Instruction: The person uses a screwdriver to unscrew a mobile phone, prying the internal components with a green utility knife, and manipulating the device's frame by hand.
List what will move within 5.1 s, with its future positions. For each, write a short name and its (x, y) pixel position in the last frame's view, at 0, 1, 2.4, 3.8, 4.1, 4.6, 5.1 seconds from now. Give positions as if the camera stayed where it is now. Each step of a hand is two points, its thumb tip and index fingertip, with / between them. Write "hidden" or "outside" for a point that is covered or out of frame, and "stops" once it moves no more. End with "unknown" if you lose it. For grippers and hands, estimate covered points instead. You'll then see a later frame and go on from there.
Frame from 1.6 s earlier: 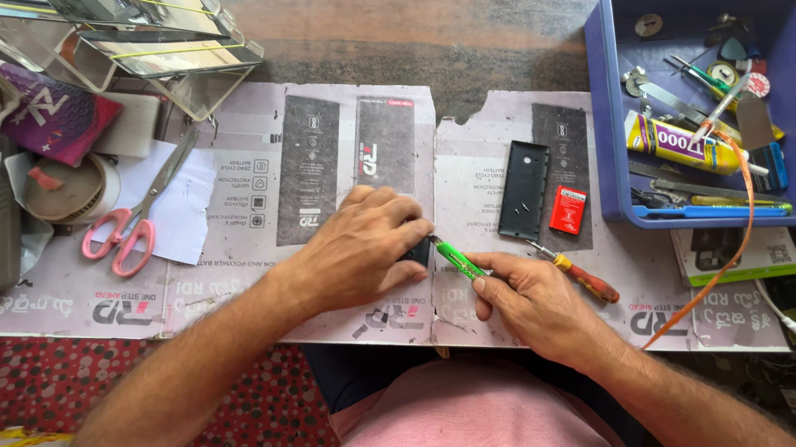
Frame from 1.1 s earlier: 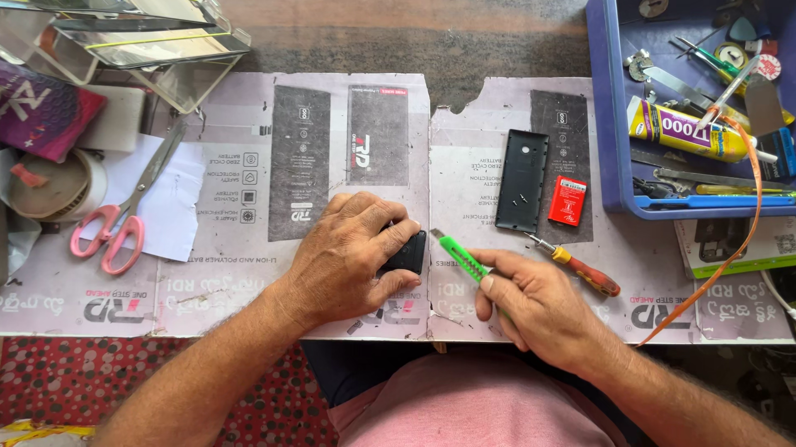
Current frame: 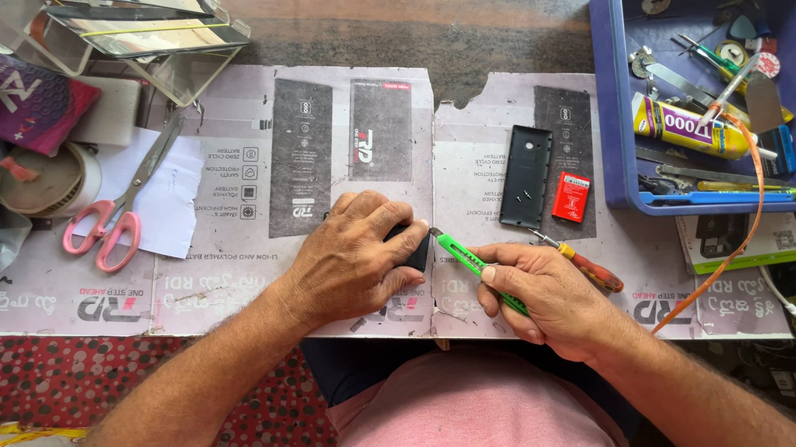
black mobile phone body: (410, 248) (411, 246) (411, 252) (410, 266) stops
green utility knife: (481, 269) (482, 272) (478, 277) (481, 262) (482, 263) (481, 259) (464, 260)
left hand: (423, 286)/(423, 227) (421, 283)/(421, 226) (416, 285)/(420, 227) (410, 298)/(418, 247) unknown
right hand: (490, 270)/(464, 264) (493, 270)/(465, 264) (490, 285)/(465, 267) (500, 277)/(468, 247) (500, 278)/(471, 248) (508, 277)/(474, 251) (519, 293)/(488, 260)

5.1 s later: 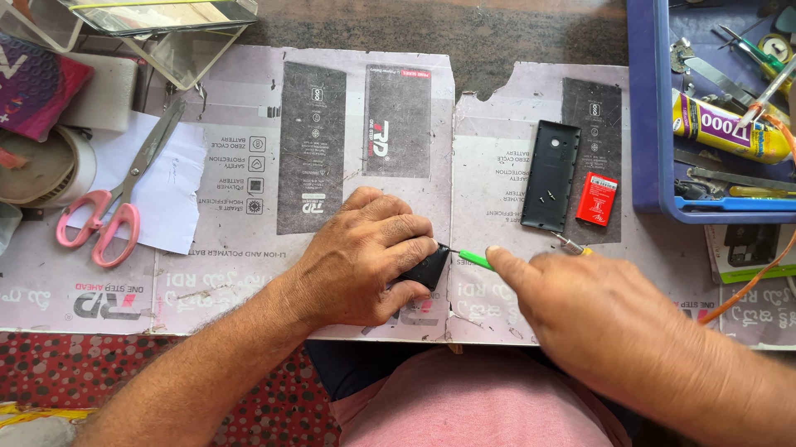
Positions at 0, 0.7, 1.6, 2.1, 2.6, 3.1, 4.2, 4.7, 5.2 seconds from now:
green utility knife: (478, 260) (475, 271) (487, 280) (487, 280) (476, 272) (493, 282) (509, 293) stops
right hand: (535, 297)/(503, 260) (521, 330)/(481, 266) (529, 323)/(485, 271) (528, 322)/(483, 275) (516, 320)/(487, 270) (509, 313)/(492, 268) (525, 290)/(496, 286) (527, 290)/(493, 289) (525, 297)/(494, 293)

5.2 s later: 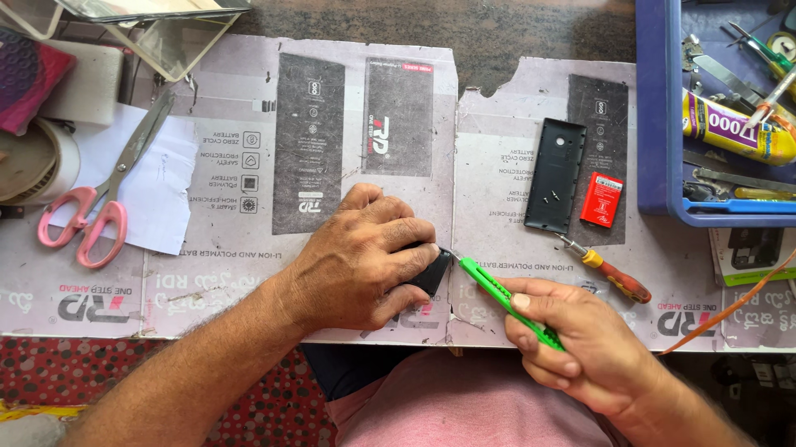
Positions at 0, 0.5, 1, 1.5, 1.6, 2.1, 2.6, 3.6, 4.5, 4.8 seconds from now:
black mobile phone body: (430, 273) (431, 274) (441, 281) (457, 276) (460, 274) (465, 262) (470, 264) (443, 258) stops
green utility knife: (507, 299) (492, 270) (628, 227) (665, 227) stops
red and yellow screwdriver: (607, 269) (607, 269) (607, 269) (599, 252) (593, 264) (524, 286) (544, 270) (605, 298) (570, 266) (548, 278)
left hand: (424, 311)/(434, 258) (426, 307)/(440, 256) (436, 313)/(449, 262) (455, 307)/(465, 257) (457, 304)/(471, 257) (466, 306)/(482, 257) (489, 316)/(479, 238) (426, 287)/(462, 248) stops
right hand: (526, 299)/(494, 294) (507, 304)/(504, 265) (685, 289)/(688, 243) (620, 283)/(638, 258) (618, 282)/(633, 267) (560, 295)/(577, 273) (565, 291)/(583, 292) (581, 312)/(616, 284) (545, 274)/(603, 240) (539, 290)/(557, 263)

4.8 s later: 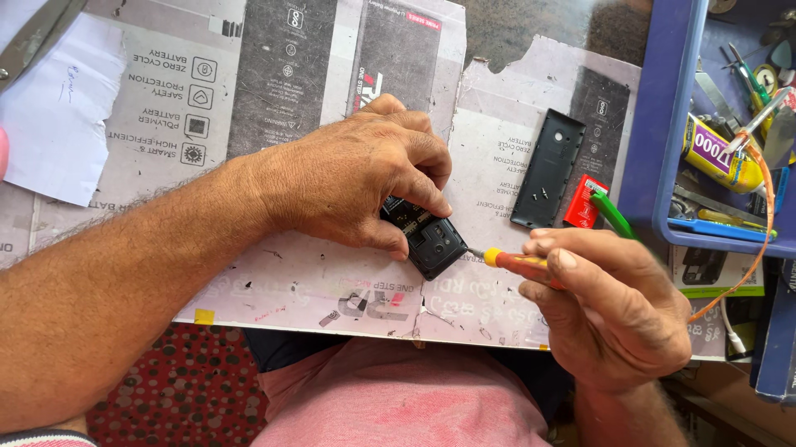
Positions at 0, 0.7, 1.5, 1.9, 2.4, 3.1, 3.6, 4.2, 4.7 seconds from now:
black mobile phone body: (418, 232) (420, 233) (421, 231) (422, 232) (424, 224) (417, 215) (415, 223) (407, 222) (393, 220)
red and yellow screwdriver: (525, 264) (536, 262) (583, 245) (564, 268) (502, 266) (520, 255) (523, 264) stops
orange wire with a thin rod tip: (770, 190) (770, 190) (770, 190) (770, 190) (770, 190) (770, 190) (793, 230) (761, 232) (685, 194)
left hand: (398, 264)/(445, 221) (398, 265)/(447, 222) (399, 266)/(449, 222) (398, 266)/(448, 223) (399, 256)/(455, 215) (396, 252)/(443, 219) (396, 253)/(436, 217) (388, 253)/(430, 216) (378, 227)/(415, 213)
right hand: (533, 281)/(561, 257) (544, 281)/(581, 248) (617, 257)/(652, 235) (585, 269)/(618, 278) (514, 296)/(544, 298) (540, 313)/(567, 306) outside (792, 149)/(788, 117) (783, 206)/outside

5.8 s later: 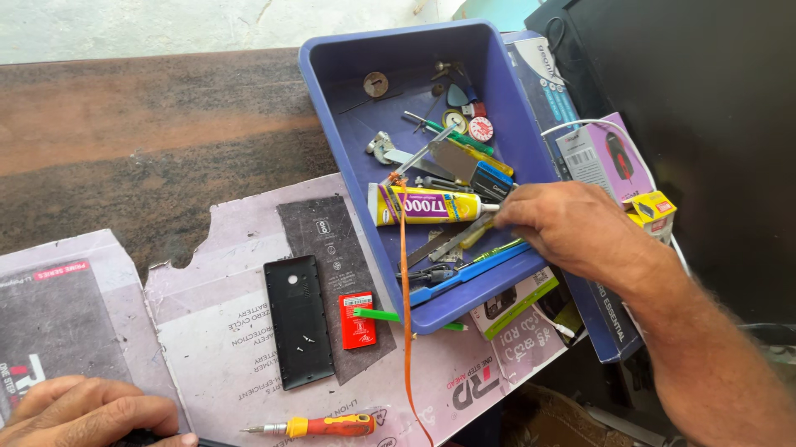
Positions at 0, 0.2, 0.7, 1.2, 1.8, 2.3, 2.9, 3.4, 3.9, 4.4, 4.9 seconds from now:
black mobile phone body: (139, 438) (138, 443) outside outside outside outside outside stops
thin lime-green screwdriver: (491, 251) (491, 251) (493, 248) (502, 333) outside (318, 427) (301, 432) outside outside outside outside
left hand: (178, 436)/(168, 419) (176, 441)/(166, 424) outside/(188, 436) outside outside outside outside outside stops
right hand: (515, 232)/(502, 221) (525, 233)/(504, 231) (522, 238)/(519, 234) (556, 404)/(524, 390) outside/(338, 445) outside/(339, 409) outside/(313, 422) outside outside outside outside

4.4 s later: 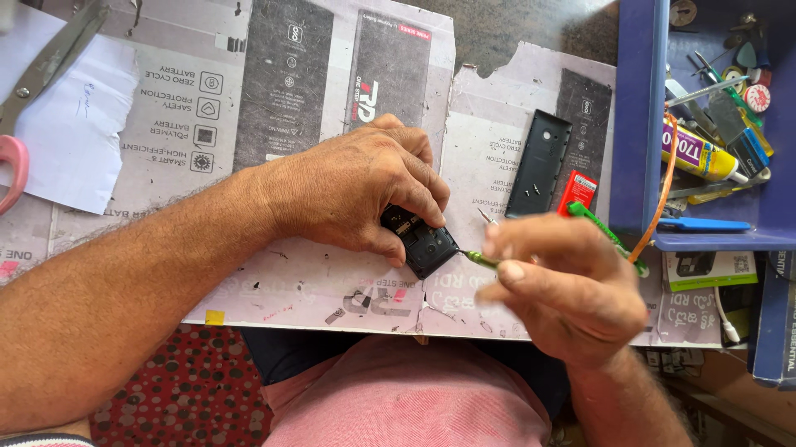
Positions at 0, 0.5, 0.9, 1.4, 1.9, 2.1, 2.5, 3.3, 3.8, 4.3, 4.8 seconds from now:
thin lime-green screwdriver: (483, 260) (484, 260) (484, 253) (508, 254) (498, 257) (501, 260) (477, 250) (534, 277) (499, 277) (490, 278) (480, 272)
right hand: (495, 261)/(507, 251) (498, 277)/(505, 262) (501, 267)/(519, 249) (509, 265)/(546, 245) (524, 291)/(515, 263) (515, 281)/(516, 249) (509, 280)/(500, 245) (552, 291)/(559, 275) (512, 299)/(519, 282) (499, 305)/(503, 288) (499, 309)/(495, 290)

